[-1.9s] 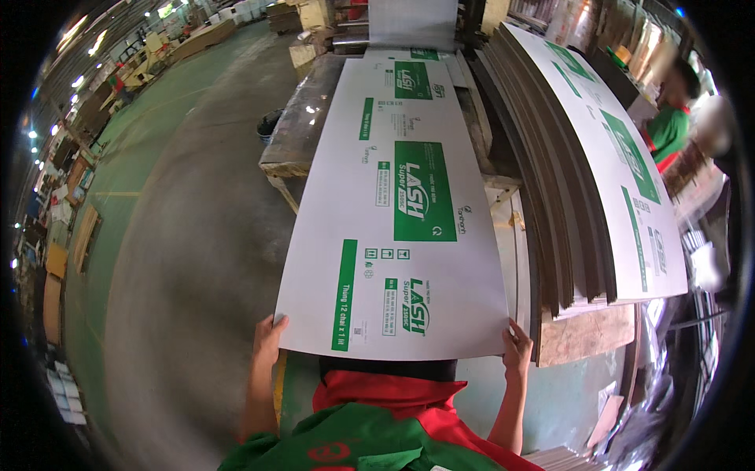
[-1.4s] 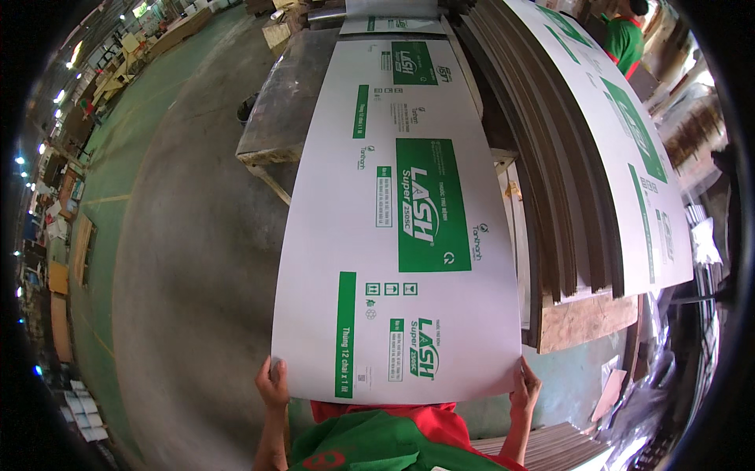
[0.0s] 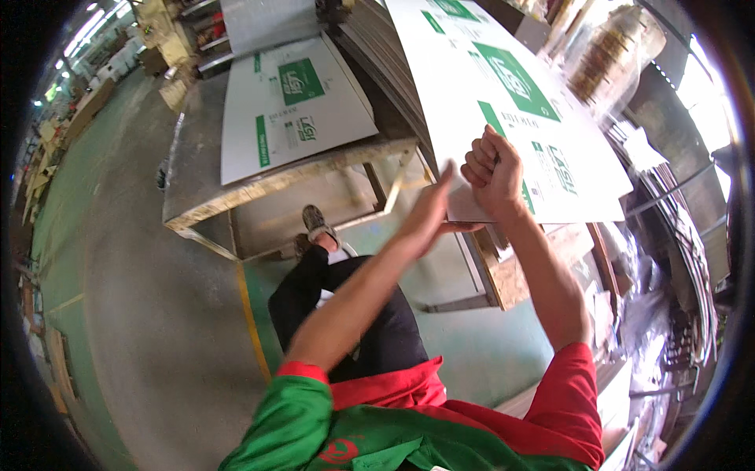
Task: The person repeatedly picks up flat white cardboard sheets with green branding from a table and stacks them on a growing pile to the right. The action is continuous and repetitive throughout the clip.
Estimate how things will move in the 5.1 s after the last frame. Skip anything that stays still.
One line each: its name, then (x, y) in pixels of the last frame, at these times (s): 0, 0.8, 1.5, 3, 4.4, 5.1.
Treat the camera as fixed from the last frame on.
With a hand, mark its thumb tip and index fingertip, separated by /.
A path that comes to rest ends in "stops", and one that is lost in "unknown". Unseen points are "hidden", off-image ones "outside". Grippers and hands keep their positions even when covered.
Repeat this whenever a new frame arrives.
white cardboard sheet with green print: (490, 77) (303, 127) (285, 180) (277, 82) (277, 82) hidden
white cardboard sheet with green print: hidden (492, 77) (492, 77) (473, 74) (284, 175) (274, 117)
left hand: (442, 175)/(458, 190) (224, 320)/(223, 307) (248, 375)/(231, 358) (420, 183)/(438, 191) (246, 364)/(249, 370) (223, 258)/(229, 268)
right hand: (503, 138)/(507, 160) (519, 257)/(517, 237) (475, 309)/(473, 293) (509, 152)/(501, 173) (463, 307)/(461, 304) (426, 209)/(425, 211)

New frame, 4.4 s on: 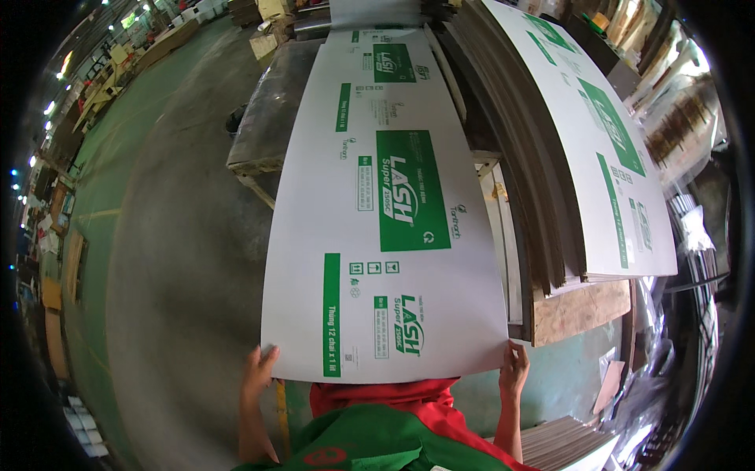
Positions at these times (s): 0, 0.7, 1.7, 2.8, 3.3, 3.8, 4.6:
white cardboard sheet with green print: (383, 168) (379, 100) (394, 56) (394, 56) (394, 56) hidden hidden
white cardboard sheet with green print: (586, 118) (586, 118) (590, 116) (399, 125) (364, 170) (381, 94) (421, 69)
left hand: (276, 348)/(275, 353) (281, 232)/(283, 242) (360, 211)/(367, 213) (237, 313)/(246, 299) (268, 361)/(271, 363) (288, 243)/(293, 259) (579, 238)/(559, 256)
right hand: (509, 348)/(507, 344) (503, 239)/(501, 241) (578, 258)/(592, 237) (575, 328)/(577, 319) (501, 363)/(505, 348) (499, 245)/(499, 237) (525, 319)/(529, 313)

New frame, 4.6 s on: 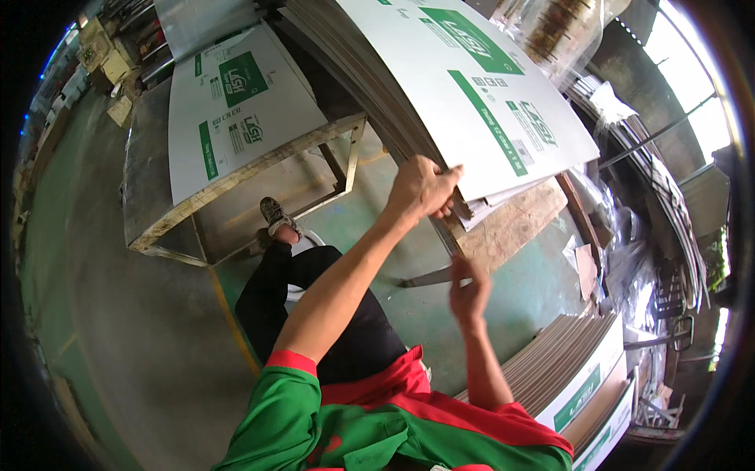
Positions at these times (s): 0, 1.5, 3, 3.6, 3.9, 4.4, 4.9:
white cardboard sheet with green print: (448, 45) (172, 177) (209, 88) (209, 88) (209, 88) (209, 88) hidden
white cardboard sheet with green print: hidden (418, 46) (417, 36) (257, 107) (177, 200) (192, 205) (212, 187)
left hand: (466, 166)/(452, 194) (175, 394)/(178, 387) (455, 160)/(443, 188) (189, 342)/(199, 341) (205, 388)/(211, 385) (228, 383)/(227, 382) (233, 386)/(222, 384)
right hand: (452, 266)/(453, 258) (476, 279)/(476, 266) (392, 253)/(390, 250) (529, 228)/(531, 217) (431, 254)/(432, 246) (427, 274)/(426, 273) (447, 292)/(446, 293)

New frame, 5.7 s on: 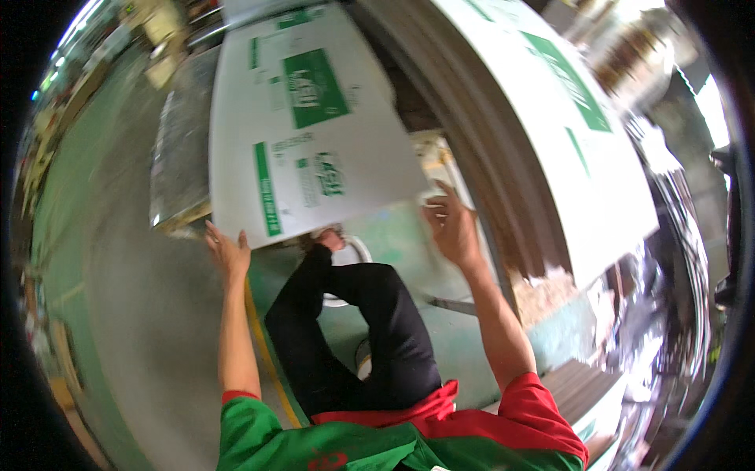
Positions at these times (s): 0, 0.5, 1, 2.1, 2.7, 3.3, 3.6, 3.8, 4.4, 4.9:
white cardboard sheet with green print: (297, 88) (263, 107) (263, 107) (263, 107) hidden hidden hidden hidden hidden hidden
white cardboard sheet with green print: (543, 82) (548, 76) (563, 89) (258, 241) (265, 127) (270, 104) stops
white cardboard sheet with green print: hidden hidden hidden (509, 80) (509, 80) (535, 93) (533, 97) (489, 122) (278, 227) (277, 231)
left hand: (244, 229)/(214, 225) (394, 294)/(400, 276) (576, 249)/(571, 246) (259, 419)/(262, 412) (225, 276)/(230, 277) (553, 277)/(536, 291) (551, 250)/(543, 237) (366, 353)/(363, 319) (262, 397)/(263, 394) (270, 415)/(245, 394)
right hand: (431, 215)/(441, 189) (566, 256)/(573, 236) (568, 333)/(593, 310) (481, 366)/(483, 346) (437, 217)/(440, 205) (429, 314)/(422, 312) (566, 323)/(558, 317) (625, 316)/(616, 300) (475, 334)/(474, 317) (488, 350)/(488, 333)

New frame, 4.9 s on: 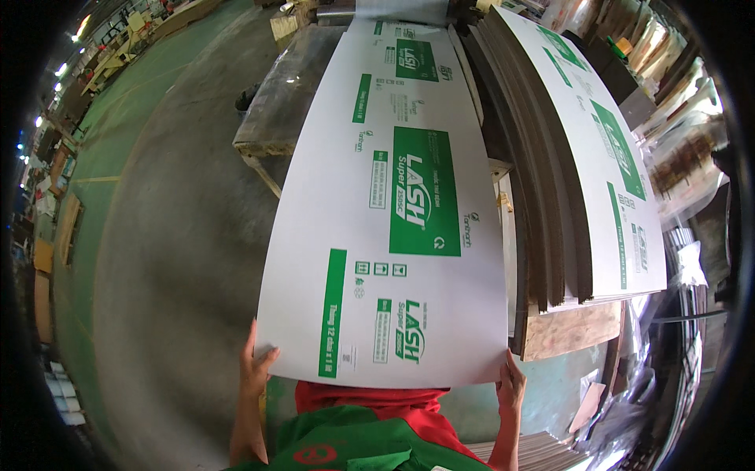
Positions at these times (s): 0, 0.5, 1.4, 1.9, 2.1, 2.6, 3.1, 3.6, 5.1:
white cardboard sheet with green print: (395, 171) (398, 137) (435, 67) (435, 67) (435, 67) (435, 67) (435, 67) hidden hidden
white cardboard sheet with green print: (598, 141) (598, 141) (598, 141) (576, 140) (537, 157) (415, 140) (393, 158) (391, 113) (408, 19)
white cardboard sheet with green print: hidden hidden hidden hidden (593, 137) (593, 137) (593, 137) (593, 137) (530, 146)
left hand: (277, 350)/(258, 322) (288, 302)/(271, 280) (338, 220)/(326, 214) (529, 218)/(522, 217) (392, 267)/(396, 261) (277, 311)/(273, 290) (267, 336)/(255, 309) (282, 247)/(272, 233) (382, 233)/(386, 238)
right hand: (503, 365)/(507, 350) (505, 323)/(506, 312) (613, 254)/(627, 235) (629, 282)/(633, 273) (612, 368)/(606, 366) (535, 327)/(545, 309) (501, 348)/(507, 332) (498, 268)/(502, 260) (606, 352)/(602, 348)

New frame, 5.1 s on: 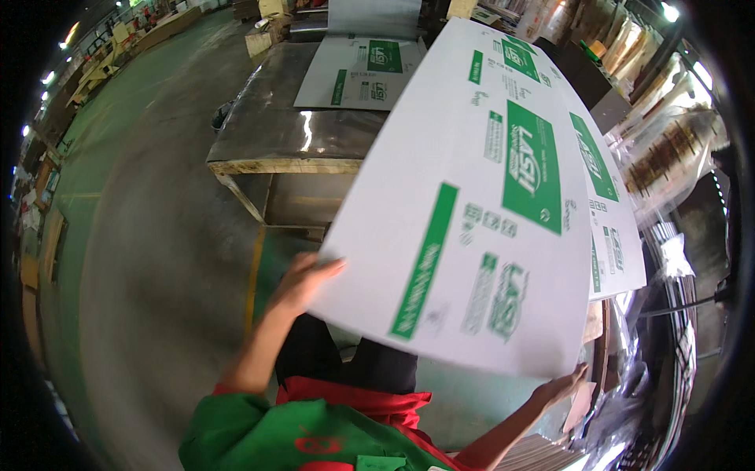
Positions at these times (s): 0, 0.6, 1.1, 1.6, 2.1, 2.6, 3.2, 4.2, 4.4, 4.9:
white cardboard sheet with green print: (495, 162) (342, 163) (341, 185) (365, 115) (372, 94) (400, 67) (400, 67) (400, 67) hidden hidden
white cardboard sheet with green print: (592, 155) (592, 155) (592, 155) (592, 155) (592, 155) (592, 155) (531, 151) (353, 200) (363, 156) (376, 112)
left hand: (342, 261)/(347, 266) (230, 309)/(230, 320) (237, 370)/(228, 359) (255, 254)/(249, 250) (289, 201)/(281, 190) (521, 235)/(527, 257) (422, 240)/(427, 239) (246, 361)/(245, 365) (260, 298)/(263, 309) (274, 215)/(254, 212)
right hand: (587, 363)/(584, 358) (466, 333)/(471, 317) (471, 384)/(473, 371) (471, 273)/(473, 263) (557, 230)/(563, 213) (535, 249)/(569, 222) (631, 319)/(652, 318) (470, 379)/(476, 365) (474, 306)/(477, 297) (450, 251)/(470, 232)

